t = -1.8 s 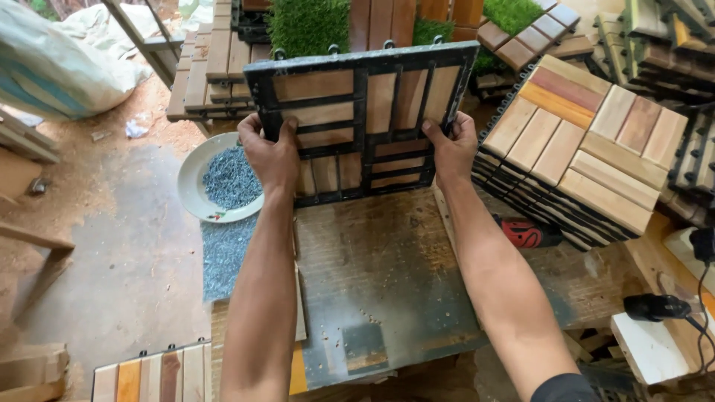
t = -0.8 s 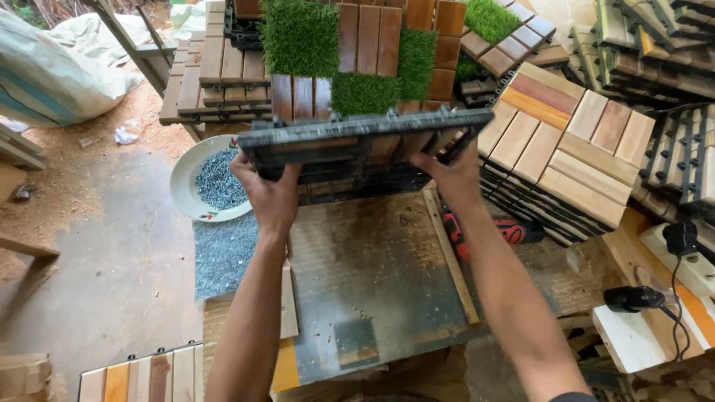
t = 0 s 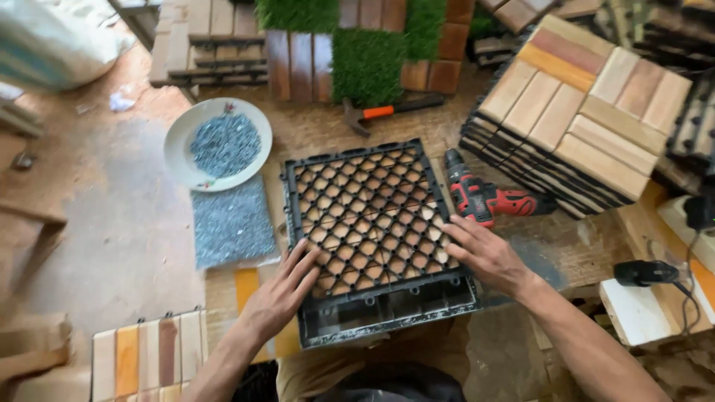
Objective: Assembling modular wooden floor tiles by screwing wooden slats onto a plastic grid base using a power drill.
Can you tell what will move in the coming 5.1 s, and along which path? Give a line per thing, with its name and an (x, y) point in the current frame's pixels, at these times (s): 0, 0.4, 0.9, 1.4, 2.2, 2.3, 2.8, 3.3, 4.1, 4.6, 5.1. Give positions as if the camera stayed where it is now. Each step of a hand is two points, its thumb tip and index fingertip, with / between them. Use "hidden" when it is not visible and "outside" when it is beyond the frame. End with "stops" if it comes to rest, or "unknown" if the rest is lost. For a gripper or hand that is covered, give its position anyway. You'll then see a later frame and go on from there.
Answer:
wooden slat tile with plastic grid base: (372, 221) (374, 221) (370, 217) (367, 197) (365, 183) (367, 174) (366, 197) (378, 209) (360, 207) stops
black compartment jig frame: (380, 251) (369, 239) stops
left hand: (289, 286)/(317, 266) (286, 287)/(321, 261) (365, 337)/(351, 290) (364, 312)/(339, 261) (343, 236)/(326, 223) (335, 225)/(277, 178) (291, 203)/(260, 182) (315, 248)/(256, 200) (304, 232)/(283, 226) (295, 236)/(278, 226) (295, 237)/(278, 228)
right hand: (466, 247)/(447, 248) (474, 227)/(442, 213) (418, 325)/(404, 275) (412, 299)/(402, 246) (443, 206)/(437, 192) (430, 189)/(433, 180) (442, 171)/(449, 138) (453, 219)/(550, 156) (423, 224)/(425, 214) stops

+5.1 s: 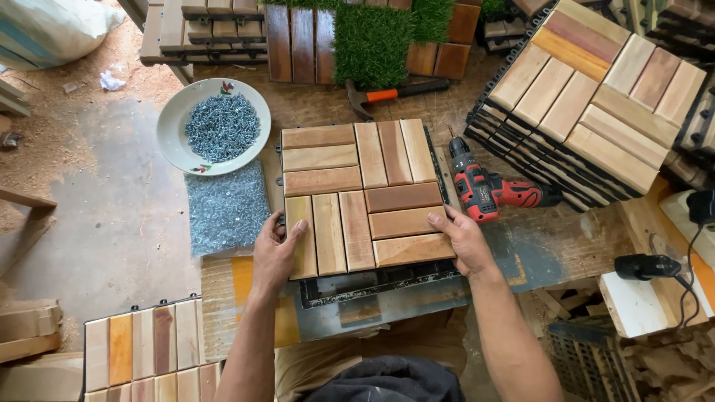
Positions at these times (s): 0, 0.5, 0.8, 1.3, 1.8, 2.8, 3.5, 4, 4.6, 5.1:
wooden slat tile with plastic grid base: (362, 194) (361, 194) (359, 184) (371, 180) (353, 195) (365, 166) (371, 180) (365, 192) (376, 182) (379, 174)
left hand: (293, 226)/(275, 216) (295, 229)/(275, 217) (292, 232)/(269, 208) (295, 242)/(264, 208) (274, 224)/(278, 199) (257, 216)/(262, 198) (302, 253)/(291, 213) (304, 280)/(298, 222) (281, 261)/(277, 214) (289, 222)/(278, 181)
right hand: (429, 214)/(429, 201) (432, 211)/(436, 201) (442, 206)/(444, 189) (471, 214)/(470, 195) (462, 305)/(463, 224) (510, 224)/(483, 178) (484, 207)/(460, 183) (481, 215)/(447, 187) (464, 235)/(455, 193) (447, 223)/(460, 181)

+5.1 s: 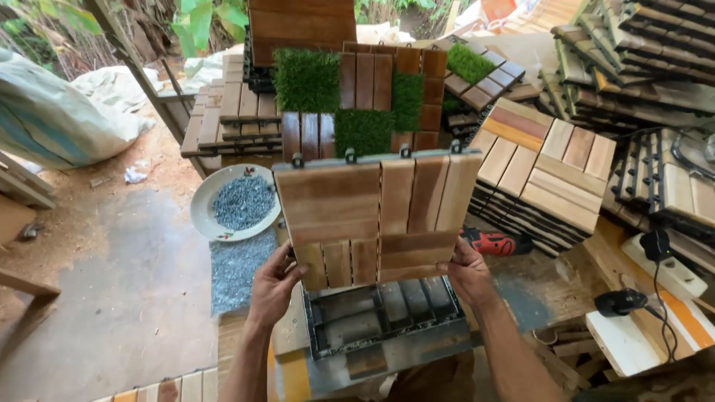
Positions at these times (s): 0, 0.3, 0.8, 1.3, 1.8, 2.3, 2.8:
wooden slat tile with plastic grid base: (379, 227) (381, 236) (372, 223) (368, 206) (371, 214) (377, 218) (435, 200)
left hand: (307, 268)/(297, 234) (302, 270)/(298, 241) (296, 262)/(285, 230) (292, 248)/(282, 221) (291, 241)/(293, 231) (297, 236)/(301, 236) (357, 218)/(352, 199)
right hand: (441, 268)/(447, 231) (442, 268)/(443, 246) (442, 265)/(443, 227) (448, 259)/(449, 217) (466, 245)/(457, 219) (472, 217)/(448, 209) (519, 256)/(508, 224)

